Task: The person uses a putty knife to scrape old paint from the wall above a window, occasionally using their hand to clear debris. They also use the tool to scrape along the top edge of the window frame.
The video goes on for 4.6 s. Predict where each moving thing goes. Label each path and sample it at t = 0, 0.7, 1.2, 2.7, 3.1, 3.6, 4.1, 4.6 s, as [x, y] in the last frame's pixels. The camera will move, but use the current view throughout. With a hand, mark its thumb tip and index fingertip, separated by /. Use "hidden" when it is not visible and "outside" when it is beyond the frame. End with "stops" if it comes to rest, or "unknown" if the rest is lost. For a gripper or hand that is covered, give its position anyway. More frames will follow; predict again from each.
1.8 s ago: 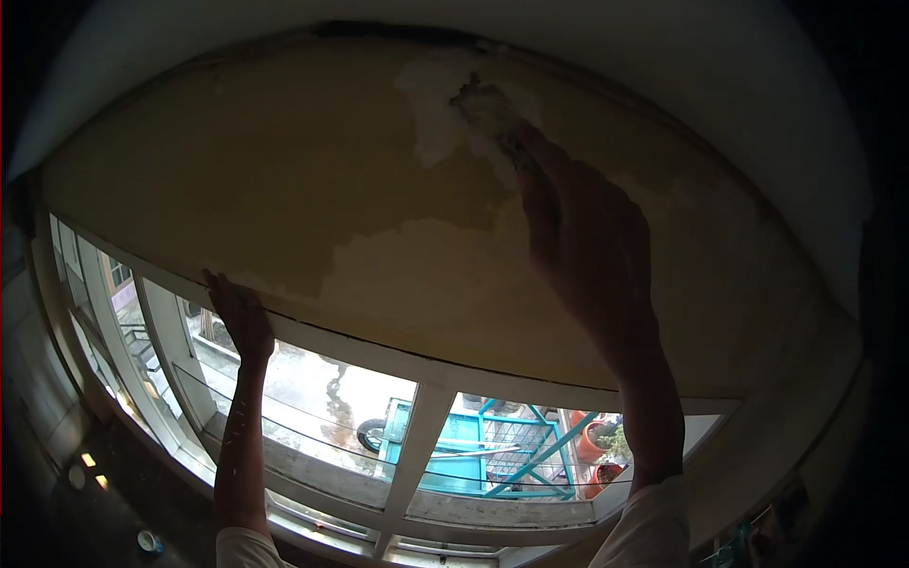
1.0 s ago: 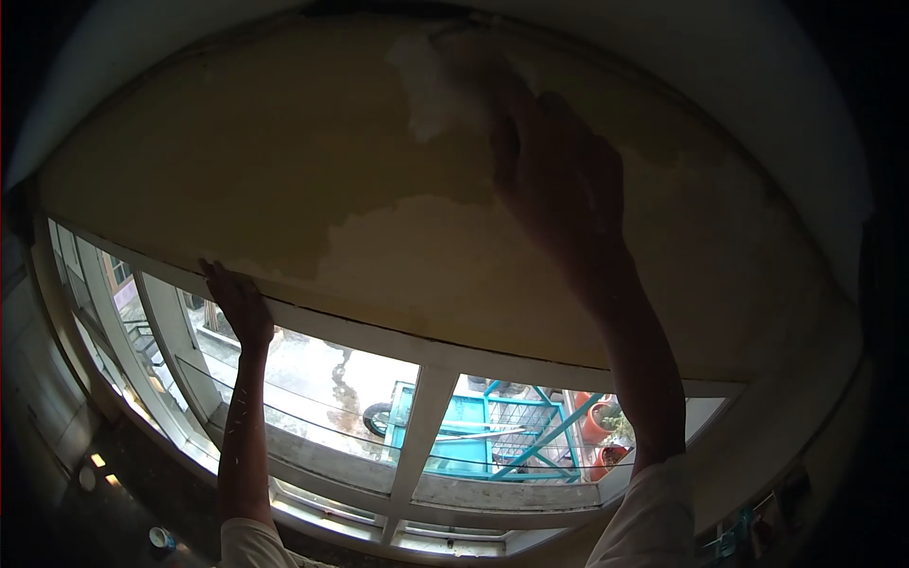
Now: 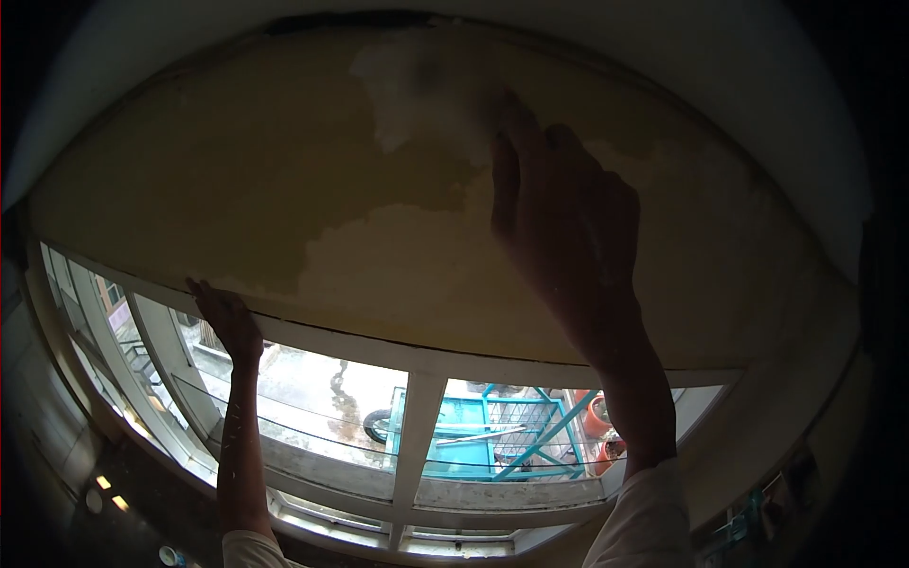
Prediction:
paint-stained putty knife: [500, 109] [565, 328] [489, 391] [350, 362] [327, 348] [314, 353] [282, 334] [270, 322]
left hand: [230, 294]/[200, 276] [239, 349]/[219, 339] [329, 449]/[318, 426] [316, 334]/[336, 334] [296, 313]/[313, 320] [289, 315]/[304, 324] [257, 299]/[278, 309] [242, 288]/[258, 295]
right hand: [511, 156]/[516, 110] [574, 357]/[579, 320] [489, 422]/[485, 406] [368, 389]/[367, 353] [345, 376]/[342, 342] [325, 381]/[326, 345] [295, 358]/[297, 325] [279, 340]/[282, 313]

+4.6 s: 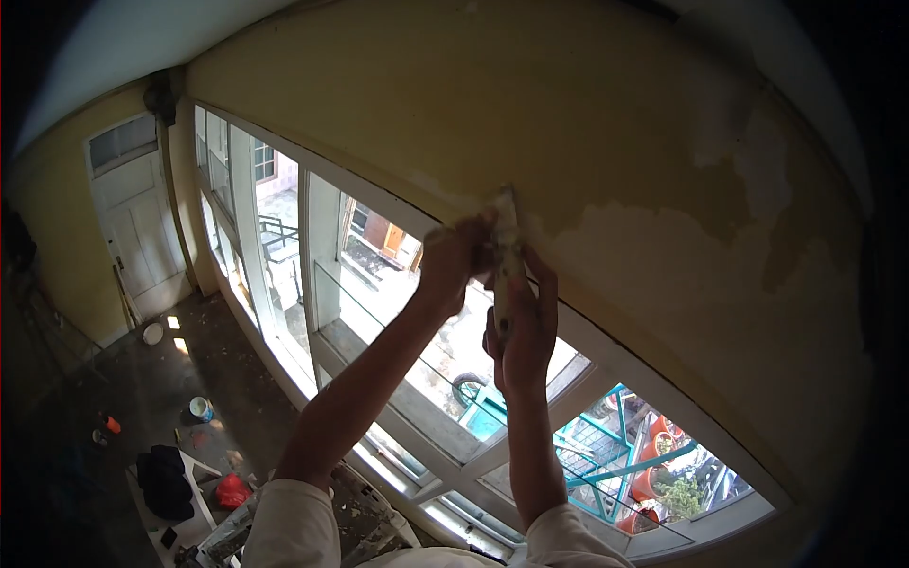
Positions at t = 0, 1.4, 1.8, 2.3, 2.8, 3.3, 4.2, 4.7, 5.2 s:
paint-stained putty knife: [507, 256] [464, 244] [447, 215] [410, 171] [544, 306] [547, 289] [561, 257] [556, 189] [555, 164]
left hand: [487, 210]/[498, 223] [448, 202]/[460, 218] [428, 197]/[441, 203] [399, 155]/[406, 167] [534, 269]/[542, 279] [530, 248]/[540, 252] [538, 207]/[551, 213] [535, 152]/[532, 171] [540, 128]/[539, 141]
right hand: [521, 278]/[523, 252] [470, 260]/[475, 238] [450, 227]/[451, 215] [413, 182]/[420, 171] [547, 345]/[555, 312] [556, 323]/[563, 292] [568, 296]/[573, 270] [573, 219]/[570, 202] [574, 194]/[569, 181]

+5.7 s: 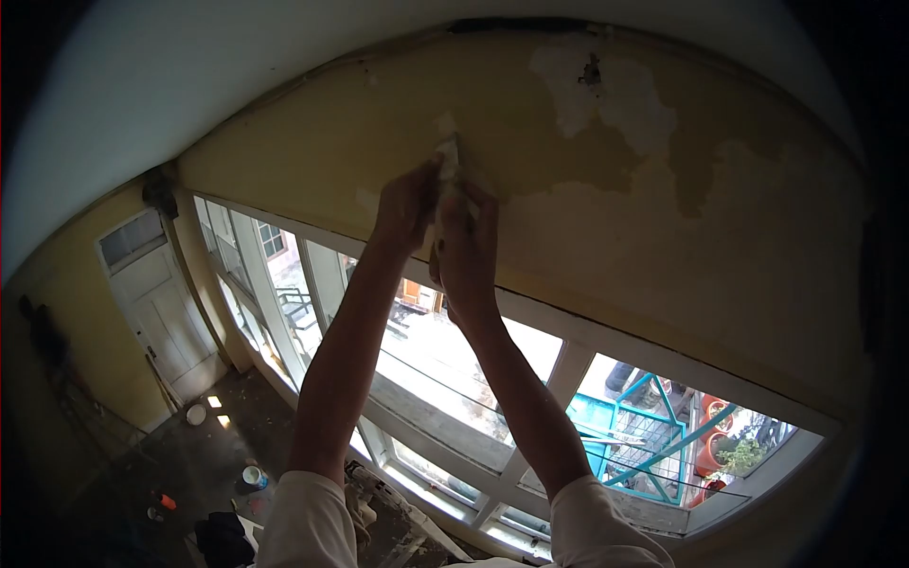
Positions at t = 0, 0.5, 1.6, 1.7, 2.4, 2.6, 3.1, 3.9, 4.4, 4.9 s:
paint-stained putty knife: [447, 182] [428, 139] [545, 502] [541, 501] [544, 498] [550, 499] [517, 482] [507, 337] [497, 257] [493, 257]
left hand: [427, 153]/[441, 169] [418, 127]/[426, 137] [442, 503]/[427, 502] [435, 488]/[414, 495] [393, 457]/[394, 486] [387, 462]/[393, 487] [383, 459]/[391, 482] [429, 371]/[433, 331] [480, 267]/[506, 222] [481, 272]/[507, 230]
right hand: [453, 198]/[457, 192] [430, 162]/[436, 158] [539, 511]/[549, 493] [533, 512]/[543, 495] [536, 514]/[546, 493] [547, 512]/[551, 493] [520, 503]/[519, 488] [510, 375]/[533, 335] [498, 276]/[511, 245] [497, 276]/[510, 248]

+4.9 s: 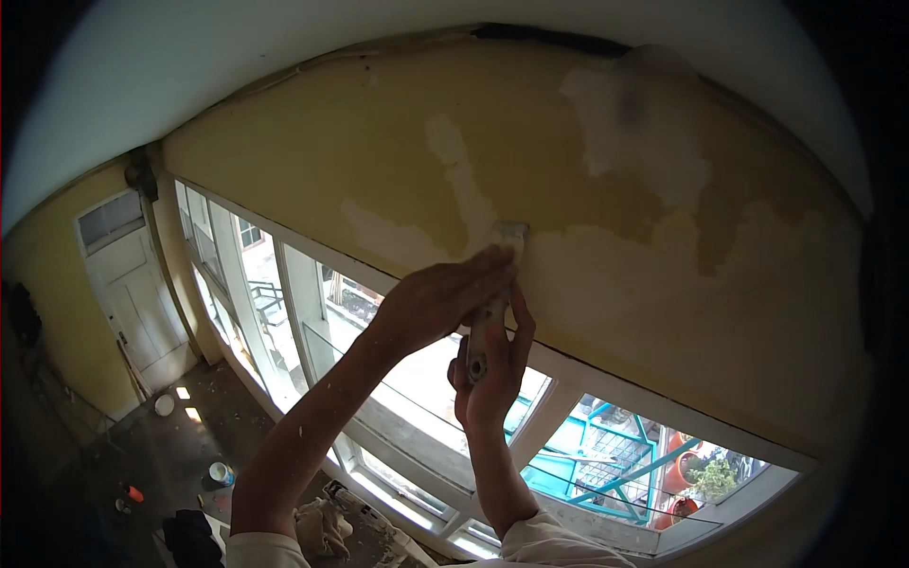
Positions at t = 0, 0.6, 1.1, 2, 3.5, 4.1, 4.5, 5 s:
paint-stained putty knife: [493, 301] [490, 306] [485, 283] [463, 249] [461, 469] [498, 450] [633, 442] [690, 367]
left hand: [477, 313]/[513, 275] [469, 312]/[505, 273] [459, 287]/[494, 248] [447, 254]/[475, 211] [357, 435]/[362, 415] [412, 504]/[418, 492] [461, 492]/[470, 468] [674, 350]/[718, 335]
right hand: [498, 325]/[512, 291] [494, 324]/[512, 292] [484, 301]/[501, 266] [465, 273]/[481, 240] [463, 491]/[466, 467] [487, 478]/[510, 448] [611, 472]/[636, 448] [671, 400]/[707, 362]

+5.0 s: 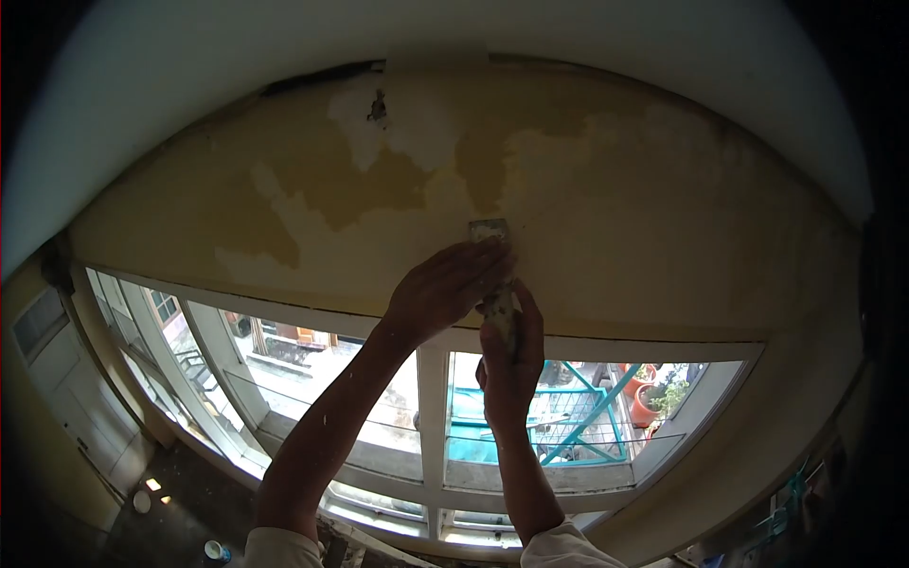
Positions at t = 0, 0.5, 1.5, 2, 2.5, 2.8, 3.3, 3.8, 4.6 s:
paint-stained putty knife: [498, 293] [488, 285] [490, 271] [492, 247] [485, 448] [477, 491] [467, 538] [476, 483] [513, 261]
left hand: [484, 283]/[513, 256] [481, 276]/[501, 248] [478, 258]/[499, 223] [482, 246]/[498, 213] [466, 464]/[465, 444] [451, 483]/[437, 475] [433, 454]/[426, 456] [425, 446]/[431, 439] [429, 435]/[436, 416]
right hand: [486, 325]/[517, 283] [476, 314]/[506, 276] [479, 300]/[506, 264] [480, 272]/[507, 240] [488, 472]/[503, 446] [493, 533]/[487, 527] [468, 538]/[466, 534] [486, 499]/[483, 477] [514, 305]/[517, 268]

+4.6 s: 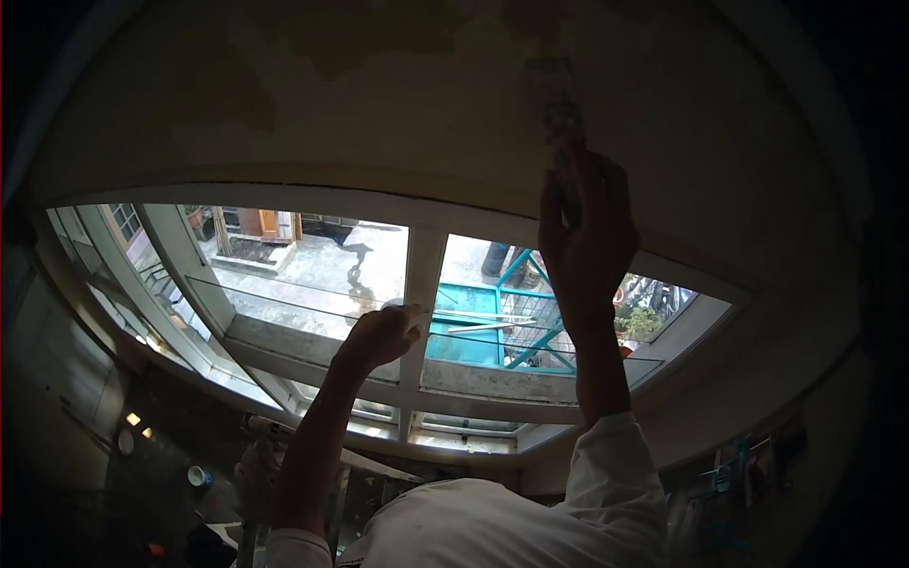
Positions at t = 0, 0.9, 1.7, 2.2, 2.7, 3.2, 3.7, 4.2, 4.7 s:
paint-stained putty knife: [562, 128] [557, 115] [555, 113] [555, 94] [480, 154] [471, 155] [557, 188] [539, 278] [628, 269]
left hand: [419, 333]/[425, 311] [442, 289]/[409, 250] [439, 287]/[410, 251] [439, 286]/[410, 251] [440, 286]/[409, 255] [438, 286]/[408, 255] [440, 285]/[411, 253] [438, 288]/[413, 254] [441, 289]/[405, 255]
right hand: [555, 181]/[571, 135] [557, 172]/[568, 126] [549, 163]/[564, 116] [555, 151]/[566, 105] [502, 205]/[486, 161] [485, 206]/[475, 162] [549, 233]/[566, 192] [532, 320]/[542, 294] [623, 301]/[640, 278]

